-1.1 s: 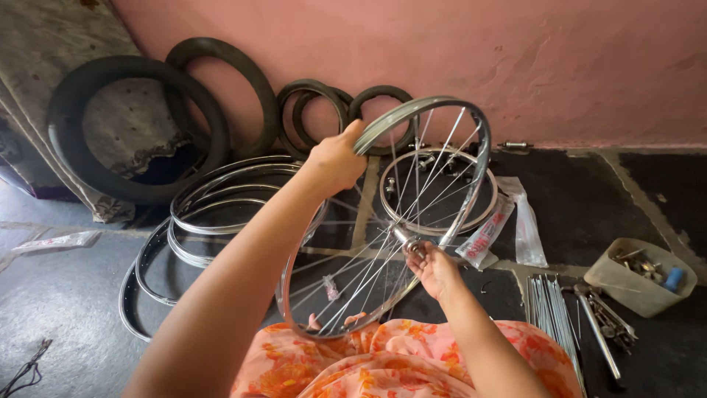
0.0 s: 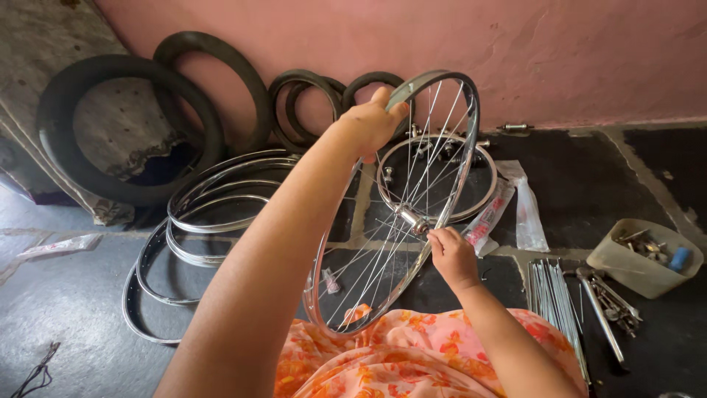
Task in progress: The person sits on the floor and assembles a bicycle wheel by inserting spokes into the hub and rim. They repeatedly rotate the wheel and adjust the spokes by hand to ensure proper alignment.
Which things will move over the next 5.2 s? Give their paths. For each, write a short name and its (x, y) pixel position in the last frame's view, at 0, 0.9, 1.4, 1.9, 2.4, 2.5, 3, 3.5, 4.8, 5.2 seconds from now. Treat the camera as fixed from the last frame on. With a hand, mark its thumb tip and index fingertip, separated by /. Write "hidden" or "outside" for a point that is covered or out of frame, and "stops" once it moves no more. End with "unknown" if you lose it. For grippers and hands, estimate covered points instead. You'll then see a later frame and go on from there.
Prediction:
silver spoked bicycle wheel: (402, 213) (414, 210) (421, 213) (426, 215) (423, 213) (423, 216) (429, 216) (429, 216) (404, 211) (416, 210)
left hand: (403, 109)/(388, 105) (444, 110)/(425, 110) (446, 114)/(431, 110) (450, 114)/(430, 107) (430, 225)/(400, 188) (445, 254)/(415, 202) (433, 263)/(423, 201) (433, 271)/(420, 208) (361, 216)/(365, 170) (373, 226)/(380, 176)
right hand: (431, 236)/(432, 234) (427, 183)/(421, 177) (437, 187)/(429, 185) (443, 191)/(437, 185) (424, 193)/(425, 181) (422, 201)/(425, 187) (433, 195)/(439, 193) (437, 198)/(440, 197) (462, 185)/(455, 177) (484, 178)/(497, 166)

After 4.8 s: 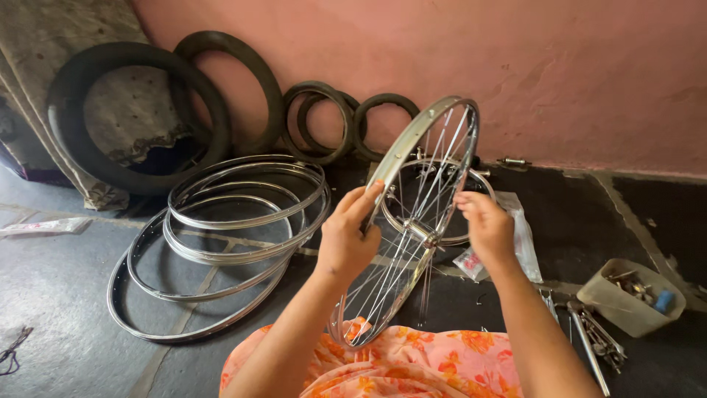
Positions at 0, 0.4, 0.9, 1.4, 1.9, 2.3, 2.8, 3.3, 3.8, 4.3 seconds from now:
silver spoked bicycle wheel: (413, 227) (419, 228) (412, 228) (403, 228) (401, 234) (397, 230) (403, 231) (399, 232) (384, 232) (390, 231)
left hand: (370, 227)/(379, 183) (381, 238)/(394, 191) (374, 247)/(384, 194) (368, 221)/(378, 164) (414, 135)/(400, 118) (411, 120)/(398, 119) (425, 124)/(411, 122) (415, 123)/(404, 122) (380, 120)/(374, 119) (402, 115)/(390, 116)
right hand: (465, 210)/(458, 201) (484, 206)/(497, 195) (463, 211)/(479, 197) (451, 243)/(445, 247) (429, 232)/(430, 243) (461, 197)/(483, 163) (442, 184)/(475, 156) (446, 176)/(465, 155) (419, 229)/(422, 244) (423, 227)/(424, 242)

